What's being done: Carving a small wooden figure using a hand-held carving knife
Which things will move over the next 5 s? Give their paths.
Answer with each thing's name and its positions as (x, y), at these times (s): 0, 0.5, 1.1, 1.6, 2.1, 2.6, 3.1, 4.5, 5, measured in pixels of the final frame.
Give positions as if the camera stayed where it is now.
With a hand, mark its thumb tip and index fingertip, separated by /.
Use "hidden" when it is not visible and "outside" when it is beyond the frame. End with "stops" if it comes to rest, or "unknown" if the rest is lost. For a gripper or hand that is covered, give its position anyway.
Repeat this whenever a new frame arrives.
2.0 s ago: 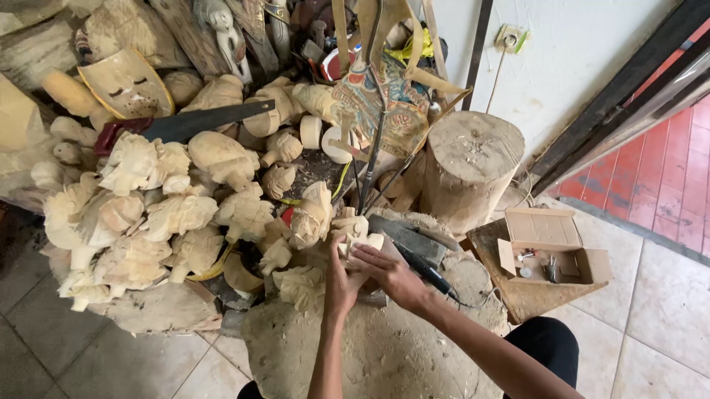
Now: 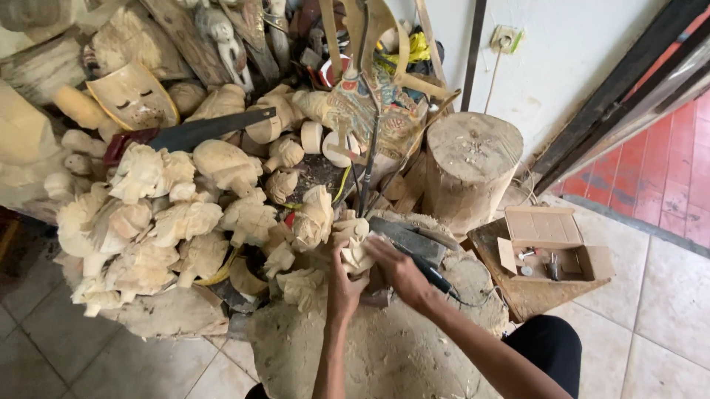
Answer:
folded piece of sandpaper: (374, 238) (377, 237) (374, 241) (380, 238) (398, 235) (372, 242) (379, 241) (379, 244) (385, 252)
left hand: (369, 273)/(347, 243) (369, 275)/(350, 245) (366, 276)/(344, 246) (368, 275)/(344, 246) (366, 275)/(337, 242) (375, 265)/(346, 238) (375, 247)/(355, 230) (357, 240)/(357, 226) (345, 241)/(357, 230)
right hand: (377, 269)/(363, 244) (370, 269)/(363, 244) (377, 267)/(360, 254) (387, 262)/(370, 253) (407, 252)/(391, 235) (382, 261)/(367, 251) (388, 256)/(376, 239) (383, 267)/(372, 244) (373, 271)/(366, 252)

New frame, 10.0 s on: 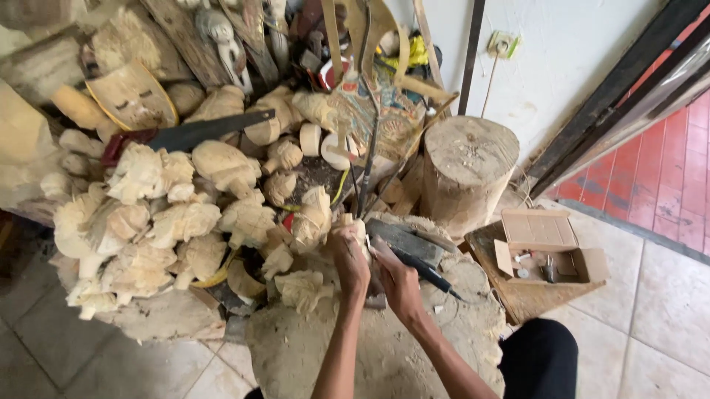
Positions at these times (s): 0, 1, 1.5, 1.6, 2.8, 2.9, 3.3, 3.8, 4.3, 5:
folded piece of sandpaper: (379, 246) (377, 247) (406, 247) (405, 250) (378, 240) (381, 243) (377, 240) stops
left hand: (346, 233)/(354, 229) (344, 233)/(354, 232) (361, 235)/(358, 231) (366, 236)/(359, 234) (362, 240)/(358, 242) (363, 240)/(360, 240) (362, 239)/(358, 241) (363, 239)/(360, 243) (364, 237)/(361, 243) (365, 238)/(369, 236)
right hand: (380, 267)/(370, 251) (381, 267)/(367, 250) (412, 255)/(405, 246) (413, 252)/(406, 242) (381, 253)/(376, 245) (382, 259)/(376, 243) (384, 259)/(376, 244) (382, 258)/(377, 249) (384, 256)/(377, 251) (387, 254)/(376, 243)

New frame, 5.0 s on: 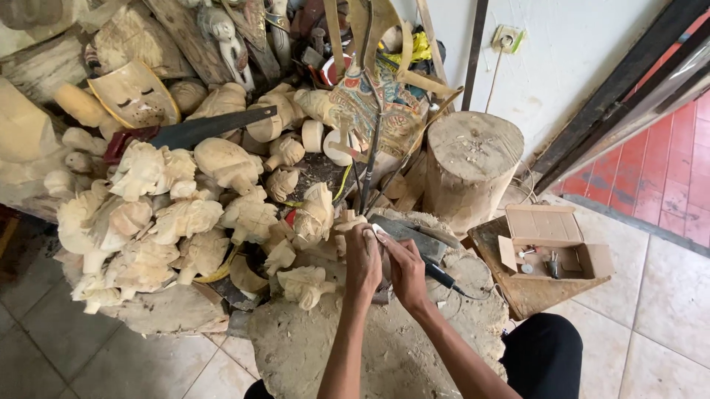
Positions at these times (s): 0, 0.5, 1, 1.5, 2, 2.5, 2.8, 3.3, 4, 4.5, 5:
left hand: (367, 232)/(371, 230) (368, 228)/(374, 218) (369, 230)/(368, 223) (367, 228)/(365, 223) (370, 227)/(368, 221) (367, 224)/(365, 219) stops

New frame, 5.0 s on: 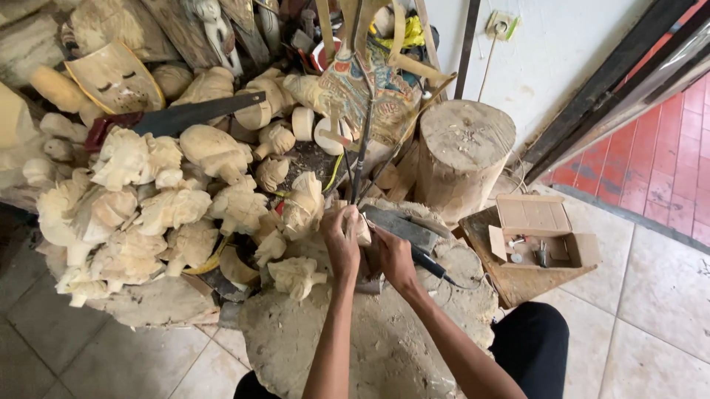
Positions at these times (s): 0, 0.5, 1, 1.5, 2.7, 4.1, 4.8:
folded piece of sandpaper: (371, 225) (374, 227) (369, 219) (372, 223) (375, 209) (375, 217) (378, 234)
left hand: (355, 212)/(354, 207) (360, 212)/(359, 207) (359, 212)/(357, 207) (360, 213)/(358, 207) (353, 208)/(352, 223) (366, 217)/(358, 203) (351, 216)/(345, 205)

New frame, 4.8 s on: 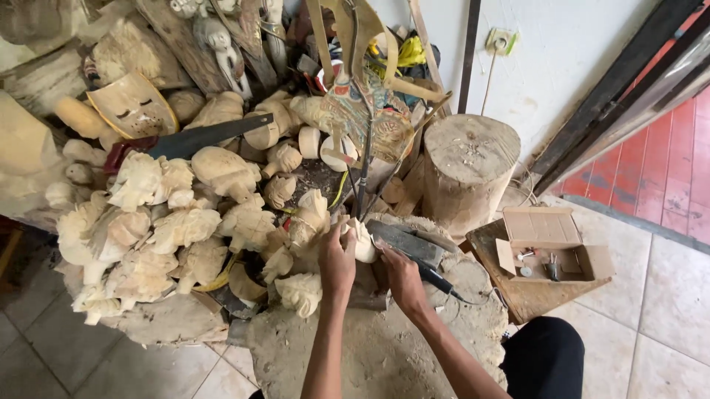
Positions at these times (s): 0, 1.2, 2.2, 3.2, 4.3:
small carved wooden puppet head: (359, 241) (357, 239) (356, 249) (363, 250) (349, 265)
folded piece of sandpaper: (379, 246) (375, 236) (416, 237) (390, 240) hidden
left hand: (352, 229)/(346, 219) (362, 227)/(352, 223) (336, 236)/(341, 230) (367, 268)/(354, 262) (359, 293)/(335, 275)
right hand: (381, 256)/(373, 241) (383, 253)/(373, 239) (421, 250)/(414, 249) (395, 247)/(384, 239) (350, 267)/(339, 253)

